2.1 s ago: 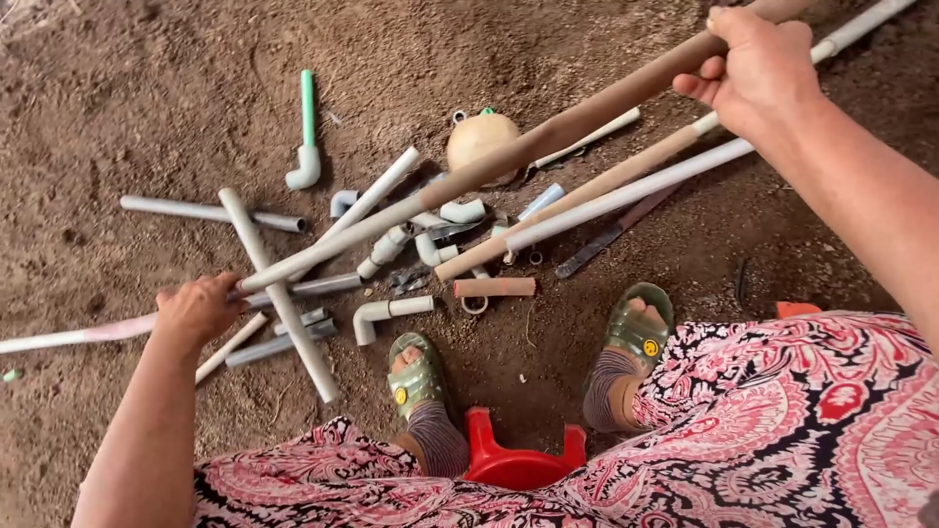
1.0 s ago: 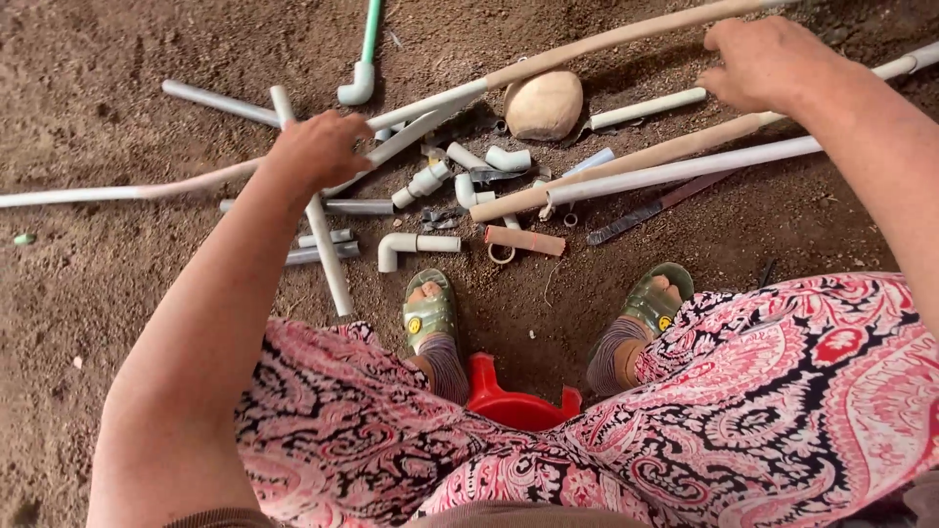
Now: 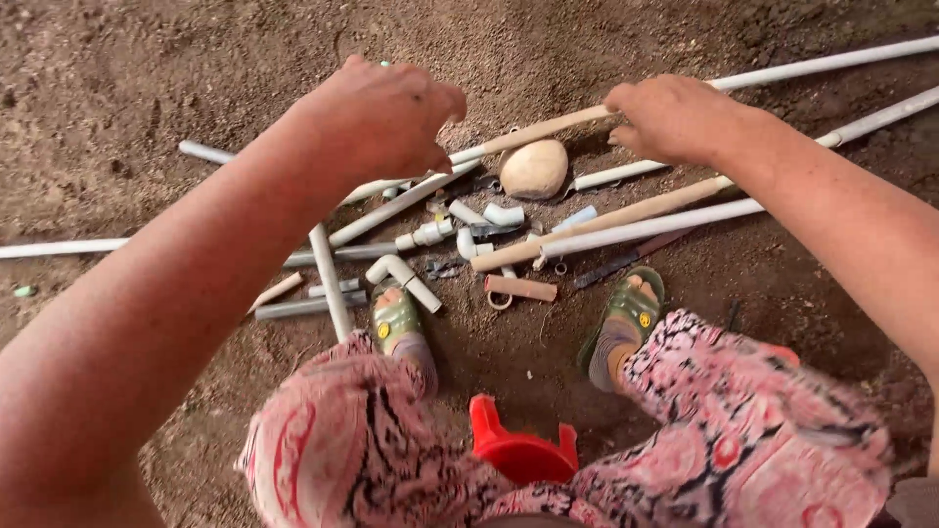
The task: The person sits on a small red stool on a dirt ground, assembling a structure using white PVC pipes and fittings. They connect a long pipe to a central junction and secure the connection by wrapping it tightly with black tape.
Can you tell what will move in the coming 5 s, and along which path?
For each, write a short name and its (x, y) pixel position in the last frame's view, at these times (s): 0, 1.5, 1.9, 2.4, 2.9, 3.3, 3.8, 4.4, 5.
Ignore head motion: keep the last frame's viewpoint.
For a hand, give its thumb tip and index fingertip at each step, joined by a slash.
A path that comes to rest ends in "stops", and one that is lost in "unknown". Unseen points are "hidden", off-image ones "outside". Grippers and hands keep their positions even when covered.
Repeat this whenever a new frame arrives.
long white pipe with pink hose section: (359, 194) (359, 194) (359, 194) (359, 194) (359, 194) (359, 194) (400, 183) (365, 179) (337, 180)
tan hose joined to a long white pipe: (599, 113) (599, 113) (599, 113) (599, 113) (599, 113) (604, 103) (644, 122) (640, 134) (676, 155)
black rubber tape strip: hidden (542, 240) (540, 211) (522, 184) (521, 191) (508, 186) hidden hidden hidden
left hand: (449, 174)/(451, 118) (511, 229)/(511, 216) (511, 222)/(517, 193) (505, 187)/(508, 184) (520, 203)/(515, 164) (502, 193)/(502, 192) (376, 200)/(379, 197) (348, 188)/(347, 181) (369, 191)/(375, 182)
right hand: (623, 140)/(624, 132) (539, 236)/(556, 230) (531, 201)/(533, 203) (527, 187)/(530, 187) (541, 193)/(536, 191) (547, 142)/(542, 130) (596, 143)/(578, 142) (578, 127)/(580, 144) (644, 146)/(644, 164)

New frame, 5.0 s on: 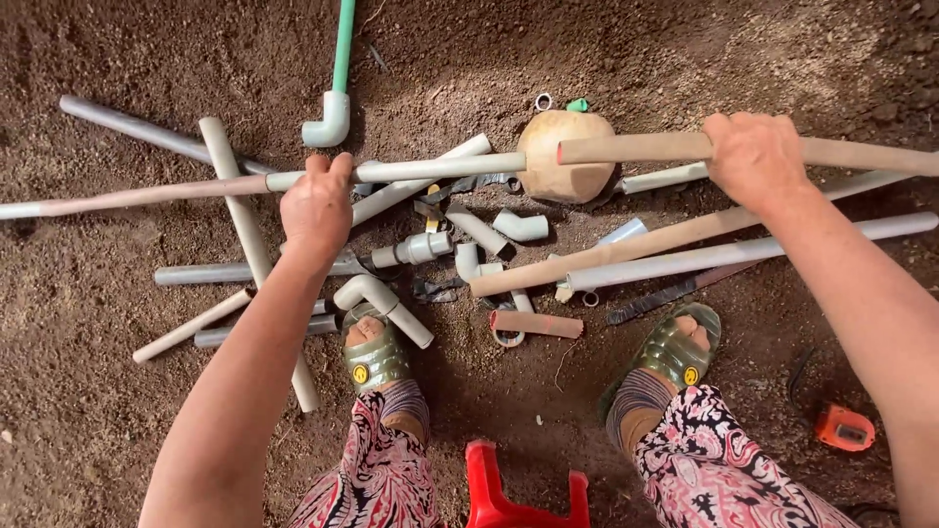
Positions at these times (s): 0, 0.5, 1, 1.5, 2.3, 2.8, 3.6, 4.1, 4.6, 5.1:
long white pipe with pink hose section: (285, 182) (304, 180) (304, 181) (313, 191) (317, 226) (328, 222) (320, 227) (312, 227) (310, 205) (319, 186)
tan hose joined to a long white pipe: (763, 150) (752, 163) (742, 165) (715, 162) (692, 169) (697, 174) (725, 189) (725, 196) (715, 201) (699, 173)
black rubber tape strip: hidden hidden hidden hidden (244, 287) (220, 376) (479, 263) (452, 273) stops
straight pale grey PVC pipe: (258, 264) (258, 264) (258, 264) (258, 264) (244, 248) (180, 339) (177, 292) stops
left hand: (336, 184)/(344, 169) (341, 196)/(365, 173) (360, 189)/(367, 176) (351, 193)/(375, 161) (257, 319)/(239, 288) (177, 355)/(183, 326) (473, 223)/(486, 241) (431, 191)/(445, 201) (455, 184)/(456, 202) (436, 176)/(452, 200)
right hand: (725, 138)/(721, 167) (682, 179)/(688, 167) (682, 178)/(683, 166) (671, 176)/(675, 163) (631, 193)/(646, 166) (616, 201)/(627, 161) (584, 216)/(573, 169) (579, 220)/(583, 196) (568, 227)/(572, 211) (570, 193)/(570, 154)

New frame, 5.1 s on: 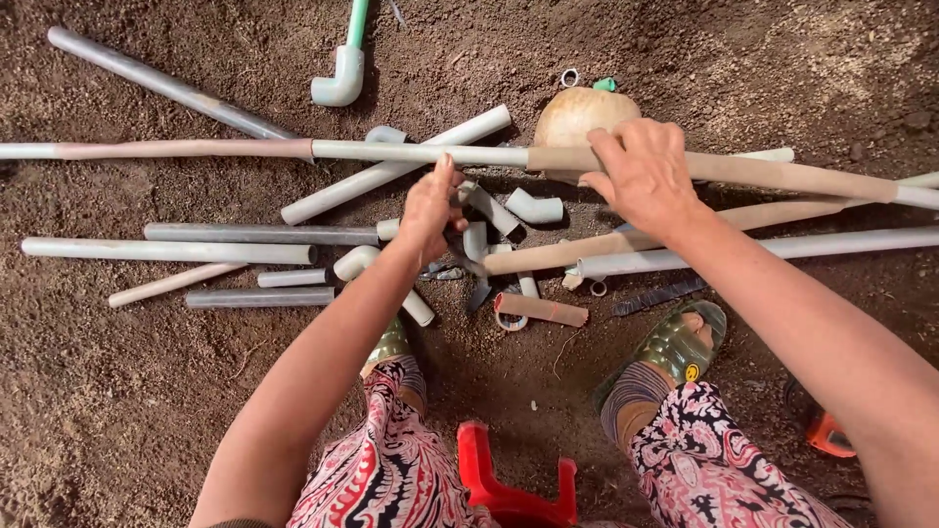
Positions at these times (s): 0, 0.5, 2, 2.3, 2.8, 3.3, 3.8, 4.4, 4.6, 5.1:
long white pipe with pink hose section: (327, 150) (330, 153) (330, 153) (330, 153) (324, 149) (282, 138) (284, 118) (286, 120) (286, 110) (298, 125)
tan hose joined to a long white pipe: (726, 169) (733, 172) (733, 172) (733, 172) (752, 172) (771, 160) (761, 150) (759, 144) (753, 136) (751, 158)
black rubber tape strip: (464, 252) (513, 225) (539, 187) (519, 199) (497, 212) (510, 218) (529, 205) (534, 208) (516, 181) (523, 140)
left hand: (449, 150)/(463, 177) (507, 188)/(514, 187) (533, 179)/(532, 166) (520, 187)/(519, 189) (484, 205)/(484, 206) (523, 140)/(521, 127) (527, 170)/(512, 154) (540, 175)/(533, 169) (516, 190)/(517, 197) (534, 120)/(527, 151)
right hand: (586, 179)/(591, 138) (555, 189)/(528, 216) (539, 147)/(547, 140) (550, 166)/(556, 145) (578, 171)/(561, 150) (558, 162)/(539, 115) (548, 153)/(522, 115) (552, 147)/(525, 111) (556, 147)/(529, 111) (548, 155)/(528, 132)

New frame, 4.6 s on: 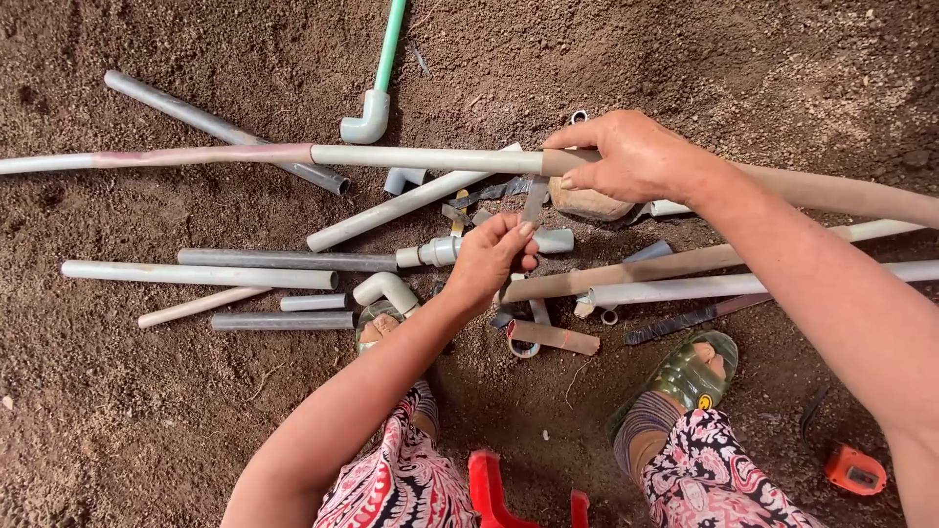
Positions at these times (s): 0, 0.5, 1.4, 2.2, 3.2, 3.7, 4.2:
long white pipe with pink hose section: (327, 154) (335, 167) (335, 176) (329, 188) (328, 164) (338, 172) (334, 180)
tan hose joined to a long white pipe: (756, 182) (755, 202) (746, 218) (750, 206) (754, 189) (751, 197) (750, 221)
black rubber tape strip: (531, 217) (539, 182) (536, 183) (543, 195) (524, 240) (529, 215) (516, 202)
left hand: (531, 225)/(532, 232) (550, 164)/(544, 191) (558, 139)/(549, 159) (527, 242)/(522, 254) (531, 225)/(539, 233) (536, 240)/(509, 251) (534, 157)/(530, 188)
right hand: (570, 187)/(545, 154) (562, 195)/(544, 173) (561, 214)/(552, 177) (565, 219)/(546, 184) (578, 193)/(548, 161) (569, 187)/(540, 155) (568, 212)/(548, 196)

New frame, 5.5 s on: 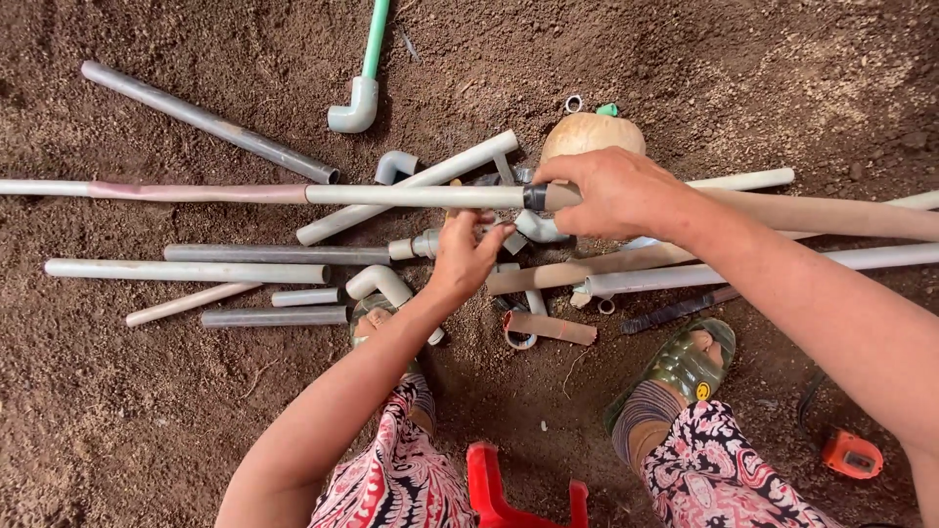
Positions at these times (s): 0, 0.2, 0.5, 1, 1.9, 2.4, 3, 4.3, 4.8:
long white pipe with pink hose section: (321, 194) (317, 203) (313, 198) (319, 165) (314, 182) (320, 195) (315, 209) (322, 185) (323, 186)
tan hose joined to a long white pipe: (741, 208) (741, 208) (745, 202) (743, 188) (748, 229) (745, 236) (739, 222) (738, 219) (734, 233)
left hand: (508, 231)/(498, 230) (548, 215)/(527, 189) (552, 231)/(536, 212) (531, 243)/(536, 257) (534, 154)/(538, 176) (499, 116)/(502, 150) (546, 236)/(530, 207) (542, 184)/(545, 213) (542, 170)/(544, 195)
right hand: (561, 222)/(527, 186) (569, 224)/(533, 194) (570, 217)/(536, 187) (564, 203)/(537, 164) (556, 217)/(543, 193) (556, 224)/(524, 186) (565, 232)/(536, 203) (554, 212)/(552, 208) (559, 214)/(558, 211)

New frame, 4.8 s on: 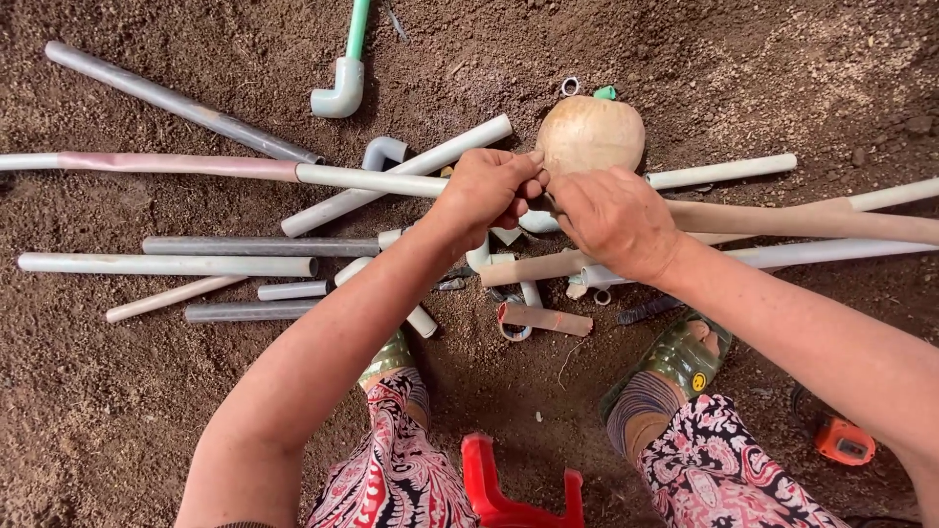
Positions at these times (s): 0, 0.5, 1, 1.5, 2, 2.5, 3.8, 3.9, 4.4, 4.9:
long white pipe with pink hose section: (312, 173) (316, 174) (311, 188) (301, 152) (294, 127) (311, 146) (361, 195) (377, 192) (389, 159) (380, 149)
tan hose joined to a long white pipe: (741, 220) (740, 210) (750, 202) (742, 187) (753, 206) (756, 219) (860, 251) (883, 232) (835, 140) (815, 145)
black rubber tape strip: (540, 188) (532, 188) (542, 192) (534, 171) (532, 168) (533, 187) (505, 229) (515, 221) (588, 167) (595, 162)
left hand: (543, 156)/(544, 182) (511, 173)/(515, 199) (547, 209)/(551, 204) (540, 186)/(539, 194) (544, 170)/(536, 185) (548, 194)/(534, 195) (498, 219)/(497, 237) (513, 215)/(514, 226) (583, 161)/(586, 176) (592, 156)/(580, 178)
right hand: (559, 201)/(559, 198) (560, 201)/(539, 174) (573, 214)/(550, 182) (571, 176)/(538, 153) (542, 190)/(536, 156) (543, 208)/(536, 196) outside outside (854, 170)/(863, 147) (601, 170)/(592, 150)

